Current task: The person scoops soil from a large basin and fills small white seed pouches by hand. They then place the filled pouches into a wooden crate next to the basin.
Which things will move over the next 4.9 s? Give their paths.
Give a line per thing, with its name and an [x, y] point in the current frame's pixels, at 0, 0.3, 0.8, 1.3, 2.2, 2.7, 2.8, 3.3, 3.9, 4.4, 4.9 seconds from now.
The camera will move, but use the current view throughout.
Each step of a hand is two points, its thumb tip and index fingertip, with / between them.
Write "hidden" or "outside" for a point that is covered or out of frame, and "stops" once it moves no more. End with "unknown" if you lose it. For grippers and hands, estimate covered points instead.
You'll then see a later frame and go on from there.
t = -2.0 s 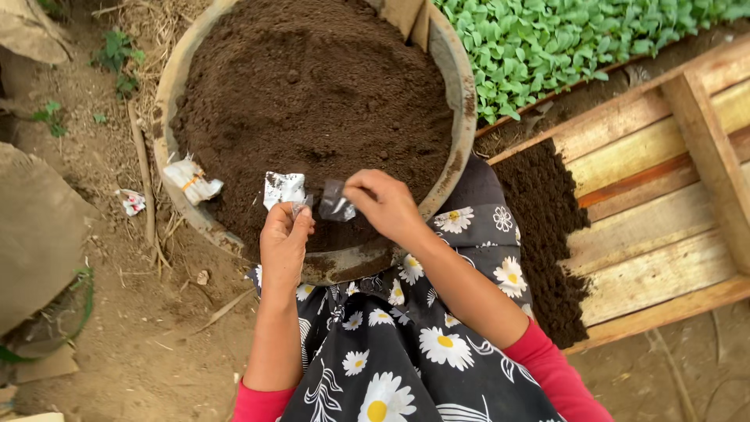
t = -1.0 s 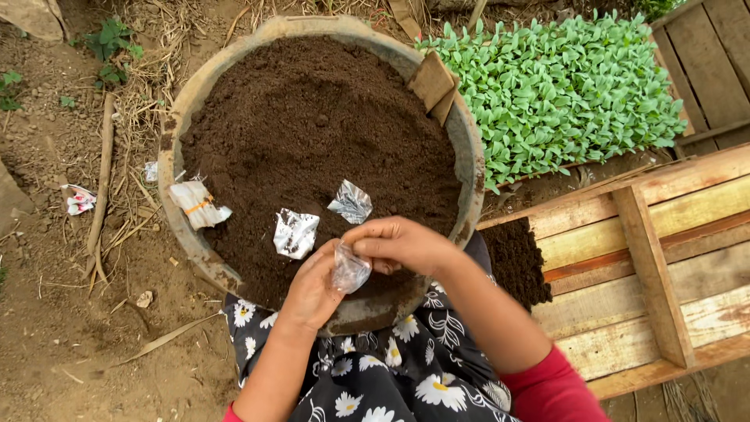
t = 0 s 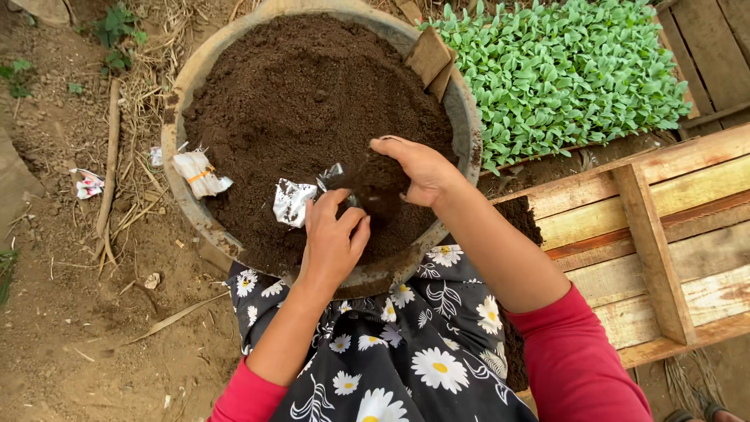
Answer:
small clear plastic pouch: [347, 202] [356, 209] [345, 223] [340, 219] [379, 257] [581, 256] [597, 269] [550, 295] [553, 288] hidden hidden
small clear plastic pouch: [332, 176] [332, 176] [332, 176] [332, 176] [332, 176] hidden hidden hidden [356, 174] [370, 206] [356, 235]
left hand: [366, 216]/[362, 214] [373, 217]/[369, 212] [336, 206]/[358, 205] [322, 201]/[343, 204] [372, 223]/[384, 239] [333, 178]/[308, 178] [334, 177]/[313, 181] [324, 180]/[311, 182] [340, 179]/[343, 174] [358, 205]/[357, 202] [348, 227]/[351, 240]
right hand: [379, 145]/[377, 151] [349, 181]/[344, 184] [375, 186]/[370, 182] [367, 212]/[359, 192] [389, 269]/[366, 250] [577, 264]/[570, 252] [591, 278]/[587, 263] [551, 301]/[552, 285] [560, 303]/[558, 282] [520, 201]/[517, 185] [363, 213]/[360, 224]

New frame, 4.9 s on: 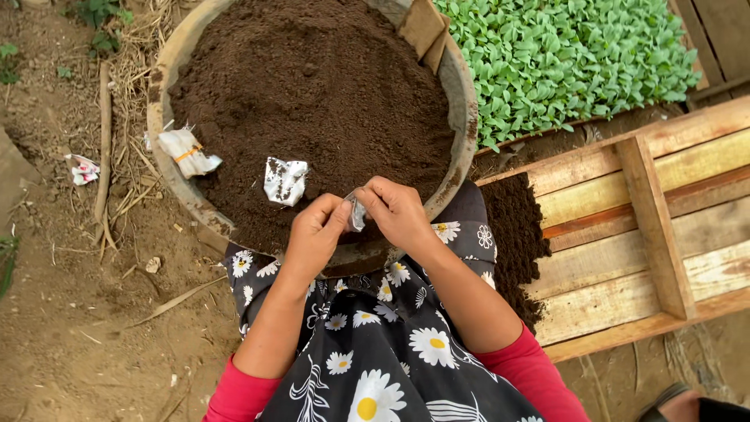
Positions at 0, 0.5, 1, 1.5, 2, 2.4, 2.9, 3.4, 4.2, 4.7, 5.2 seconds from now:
small clear plastic pouch: [355, 211] [340, 217] [306, 190] [334, 198] [340, 202] [328, 202] [330, 201] [352, 221] [608, 249] [555, 267] [551, 267]
loose stack of shiny white pouches: [285, 181] [285, 181] [285, 181] [285, 181] [285, 181] [285, 181] [285, 181] [285, 181] hidden hidden [307, 178]
left hand: [347, 204]/[350, 217] [322, 196]/[348, 197] [315, 199]/[322, 193] [350, 204]/[344, 202] [321, 186]/[344, 183] [315, 185]/[333, 180] [313, 183]/[330, 188] [337, 183]/[365, 206] unknown
right hand: [362, 189]/[359, 200] [356, 198]/[344, 189] [323, 184]/[332, 158] [332, 135]/[331, 142] [335, 185]/[327, 177] [355, 201]/[348, 175] [342, 198]/[322, 176] [359, 247]/[330, 208] [601, 257]/[597, 243] [556, 273]/[558, 261] [561, 279]/[557, 261]

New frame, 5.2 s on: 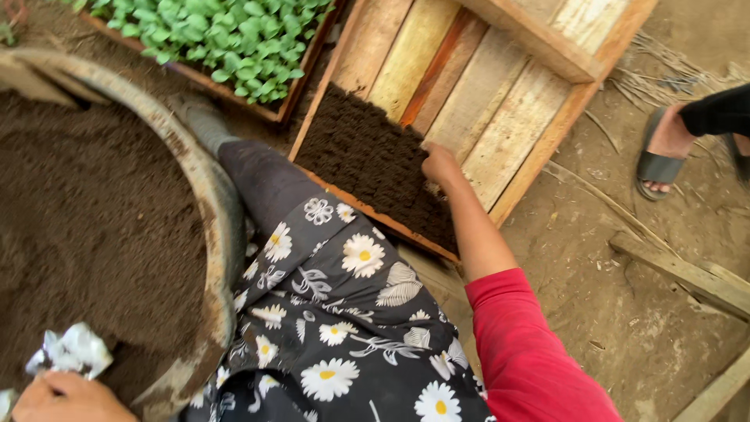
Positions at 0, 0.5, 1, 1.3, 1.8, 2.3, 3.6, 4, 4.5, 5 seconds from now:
small clear plastic pouch: hidden hidden outside outside outside outside [55, 380] [50, 393] [78, 379] [74, 375]
loose stack of shiny white pouches: [70, 353] [50, 364] [14, 376] [33, 375] stops
left hand: [45, 375]/[43, 384] outside/[5, 401] outside outside/[3, 420] outside [12, 411]/[54, 384] [77, 378]/[73, 371] [63, 399]/[61, 391] [36, 385]/[69, 345] [24, 388]/[67, 359]
right hand: [437, 163]/[427, 143] [274, 165]/[271, 140] [120, 330]/[70, 316] [7, 416]/[21, 408] [8, 407]/[29, 413] [16, 410]/[4, 416] outside [53, 376]/[44, 358] [94, 372]/[98, 309] [2, 416]/outside

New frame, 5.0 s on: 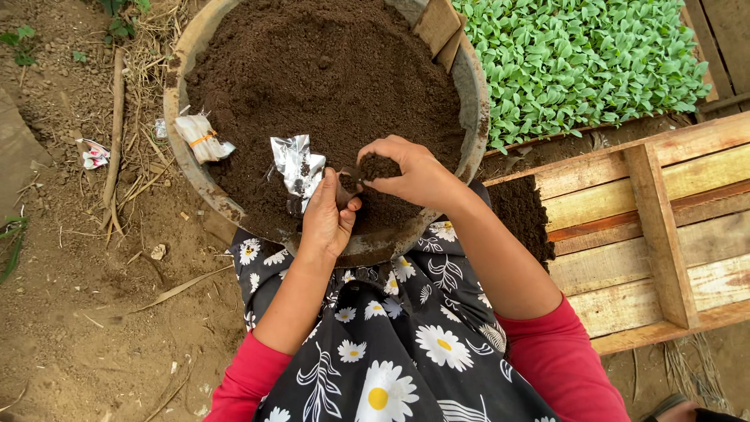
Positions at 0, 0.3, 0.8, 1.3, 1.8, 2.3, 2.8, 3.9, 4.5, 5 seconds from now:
small clear plastic pouch: [346, 189] [350, 189] [372, 208] [454, 203] [609, 251] [561, 268] [561, 264] hidden hidden hidden
small clear plastic pouch: hidden hidden hidden hidden hidden hidden hidden [366, 190] [358, 200] [333, 190]
left hand: [330, 169]/[347, 176] [333, 169]/[348, 178] [348, 172]/[379, 200] [370, 186]/[373, 186] [304, 191]/[287, 190] [287, 193]/[278, 194] [307, 186]/[303, 180] [353, 193]/[353, 178] [345, 186]/[359, 190] [326, 186]/[331, 182]
right hand: [373, 177]/[355, 154] [370, 183]/[352, 160] [371, 232]/[343, 193] [448, 212]/[438, 192] [601, 256]/[602, 250] [564, 277]/[561, 257] [566, 282]/[561, 257] [392, 187]/[396, 159] [363, 185]/[350, 180] [335, 180]/[350, 156]

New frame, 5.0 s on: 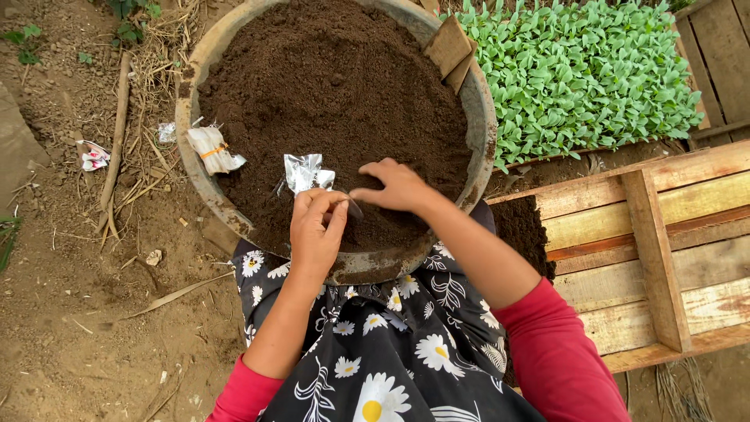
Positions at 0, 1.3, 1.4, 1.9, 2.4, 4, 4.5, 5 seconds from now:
small clear plastic pouch: [348, 207] [347, 198] [344, 201] [351, 201] [359, 210] [558, 308] [534, 309] [551, 298]
loose stack of shiny white pouches: [307, 173] [307, 173] [307, 173] [307, 173] [307, 173] hidden hidden [334, 187]
left hand: [341, 203]/[346, 199] [336, 186]/[358, 187] [335, 189]/[357, 195] [334, 184]/[347, 185] [344, 186]/[360, 196] unknown
right hand: [347, 196]/[361, 171] [381, 224]/[398, 182] [373, 233]/[380, 191] [372, 192]/[361, 176] [368, 208]/[357, 195] [553, 311]/[560, 303] [537, 320]/[534, 303] [549, 303]/[554, 292]

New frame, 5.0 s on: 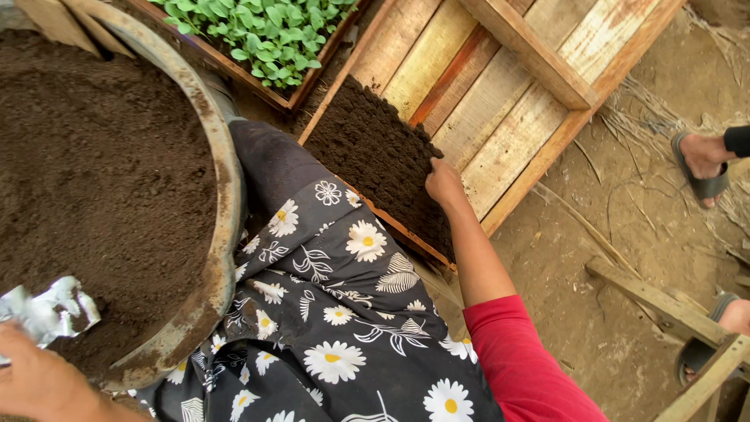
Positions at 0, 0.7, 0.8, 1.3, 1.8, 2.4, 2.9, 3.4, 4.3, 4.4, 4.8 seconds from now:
small clear plastic pouch: hidden [55, 349] [49, 349] [39, 339] [71, 347] [72, 348] [64, 342] [9, 344] [83, 313] [73, 321] [62, 322]
loose stack of shiny white pouches: [49, 312] [33, 324] stops
left hand: outside/[15, 326] [24, 358]/[22, 350] [23, 359]/[20, 350] [12, 366]/[42, 364] [51, 343]/[82, 341] [35, 349]/[71, 342] [35, 339]/[43, 341] [31, 342]/[42, 334] [58, 313]/[84, 299] [29, 323]/[58, 298] [19, 331]/[56, 310]
right hand: [432, 175]/[433, 159] [72, 322]/[60, 290] [67, 340]/[55, 315] [45, 312]/[48, 322] [49, 328]/[71, 343] [68, 331]/[82, 337] outside/[15, 267] [30, 257]/[46, 272] outside [97, 363]/[90, 269] [79, 329]/[56, 299]

